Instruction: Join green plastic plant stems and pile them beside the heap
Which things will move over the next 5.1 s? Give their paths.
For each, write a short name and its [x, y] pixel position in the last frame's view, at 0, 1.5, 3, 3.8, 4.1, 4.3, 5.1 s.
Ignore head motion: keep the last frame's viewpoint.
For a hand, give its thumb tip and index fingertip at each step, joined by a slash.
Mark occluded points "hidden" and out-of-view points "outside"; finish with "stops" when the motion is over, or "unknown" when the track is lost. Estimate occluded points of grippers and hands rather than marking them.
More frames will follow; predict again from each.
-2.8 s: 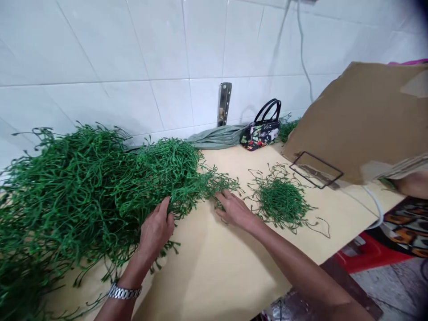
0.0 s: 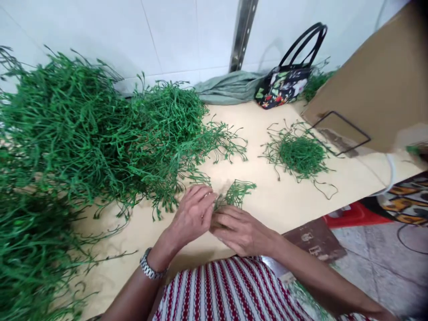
bunch of green plastic stems: [234, 193] [237, 196] [235, 212] [230, 224] [230, 226] [230, 225] [233, 220]
left hand: [208, 203]/[218, 197] [223, 196]/[227, 201] [233, 204]/[235, 210] [233, 212]/[236, 211] [235, 210]/[238, 215] [231, 213]/[236, 220] [233, 207]/[237, 215]
right hand: [223, 236]/[211, 233] [255, 202]/[252, 200] [239, 206]/[234, 202] [238, 212]/[238, 210] [238, 214]/[239, 214] [238, 216]/[241, 218] [257, 201]/[259, 205]

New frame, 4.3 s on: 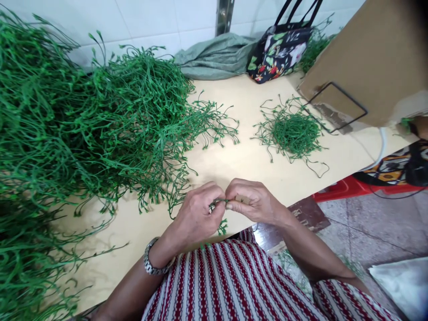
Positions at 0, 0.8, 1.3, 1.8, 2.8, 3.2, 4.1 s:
bunch of green plastic stems: [219, 214] [222, 209] [223, 202] [221, 204] [223, 209] [220, 208] [213, 203]
left hand: [219, 202]/[225, 209] [222, 196]/[226, 204] [218, 191]/[220, 193] [219, 190]/[223, 195] [217, 192]/[220, 197] [217, 190]/[220, 191] [214, 192]/[221, 198]
right hand: [226, 205]/[230, 206] [247, 186]/[249, 191] [257, 162]/[250, 154] [229, 191]/[221, 189] [231, 189]/[225, 192] [228, 191]/[221, 191] [234, 183]/[242, 195]

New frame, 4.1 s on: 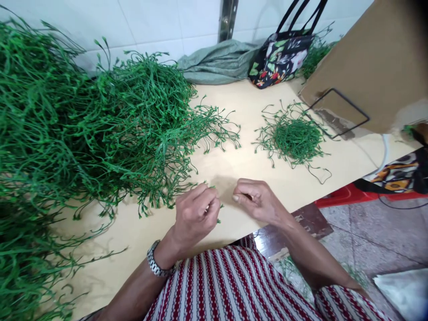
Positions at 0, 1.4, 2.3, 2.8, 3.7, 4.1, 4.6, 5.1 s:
bunch of green plastic stems: [214, 209] [214, 213] [213, 207] [211, 224] [217, 209] [217, 211] [213, 218] [217, 203]
single green plastic stem: hidden hidden hidden [225, 213] [279, 171] stops
left hand: [215, 198]/[223, 204] [210, 200]/[215, 203] [213, 201]/[218, 211] [216, 214]/[213, 222] [213, 195]/[216, 194] [214, 195]/[219, 196] [218, 199]/[210, 214] [210, 192]/[213, 193]
right hand: [236, 189]/[243, 200] [222, 199]/[219, 198] [219, 203]/[220, 202] [235, 218]/[236, 224] [217, 199]/[217, 200] [216, 198]/[219, 202] [224, 198]/[227, 208] [270, 146]/[270, 143]

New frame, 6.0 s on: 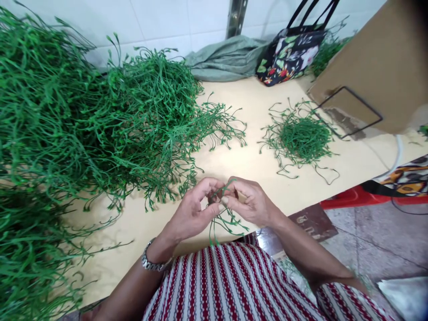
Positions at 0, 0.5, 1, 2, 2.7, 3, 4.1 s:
bunch of green plastic stems: [223, 210] [220, 212] [225, 208] [221, 200] [214, 208] [207, 209] [224, 195]
single green plastic stem: hidden hidden hidden hidden hidden [217, 214] [265, 154]
left hand: [224, 203]/[226, 191] [224, 203]/[225, 198] [215, 206]/[216, 218] [214, 190]/[215, 191] [218, 194]/[216, 191] [209, 184]/[206, 188] [215, 186]/[217, 186]
right hand: [223, 199]/[228, 203] [224, 203]/[227, 203] [224, 205]/[232, 209] [235, 174]/[230, 162] [211, 200]/[211, 200] [212, 207]/[211, 212] [276, 162]/[269, 159]

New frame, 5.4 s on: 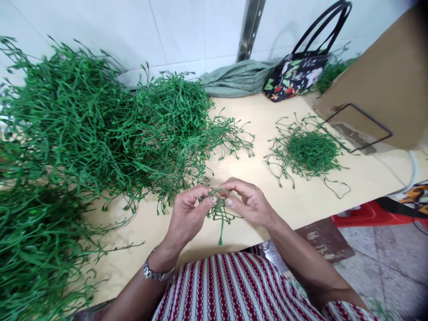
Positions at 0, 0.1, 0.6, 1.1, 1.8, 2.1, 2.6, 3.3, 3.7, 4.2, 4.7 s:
bunch of green plastic stems: [220, 207] [221, 203] [221, 199] [219, 204] [223, 224] [222, 202] [220, 196] [219, 200] [217, 199] [217, 214] [215, 212]
single green plastic stem: hidden hidden hidden hidden [228, 209] [261, 172] stops
left hand: [219, 197]/[221, 199] [217, 195]/[218, 197] [219, 200]/[218, 199] [212, 204]/[210, 216] [216, 211]/[214, 226] [215, 204]/[214, 213] [218, 202]/[219, 205] [217, 205]/[216, 212] [216, 205]/[215, 208] [219, 209]/[209, 217] [211, 205]/[205, 211]
right hand: [225, 201]/[218, 192] [224, 203]/[218, 192] [222, 202]/[218, 200] [223, 205]/[225, 210] [227, 217]/[229, 220] [266, 169]/[262, 168] [217, 208]/[216, 203] [223, 205]/[220, 202] [222, 203]/[217, 202] [223, 205]/[224, 211] [219, 204]/[214, 204]

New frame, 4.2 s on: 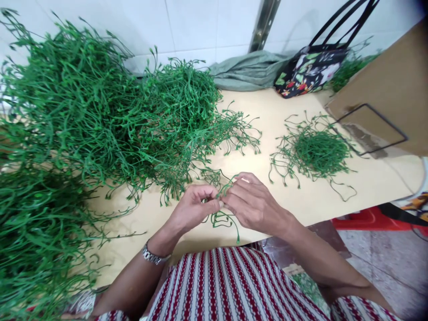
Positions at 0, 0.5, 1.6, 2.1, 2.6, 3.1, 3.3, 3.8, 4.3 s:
bunch of green plastic stems: [222, 209] [220, 206] [239, 217] [231, 203] [240, 219] [222, 197] [229, 187] [230, 188] [223, 183]
left hand: [224, 204]/[214, 211] [216, 199]/[210, 205] [232, 214]/[232, 218] [221, 202]/[217, 213] [232, 212]/[234, 217] [216, 190]/[219, 199] [218, 187]/[217, 196] [221, 188]/[222, 196] [223, 197]/[220, 198]
right hand: [228, 200]/[228, 207] [224, 198]/[219, 198] [236, 210]/[238, 213] [232, 204]/[235, 213] [235, 211]/[238, 219] [241, 213]/[244, 226] [265, 179]/[262, 183] [258, 175]/[252, 167] [228, 193]/[225, 194]

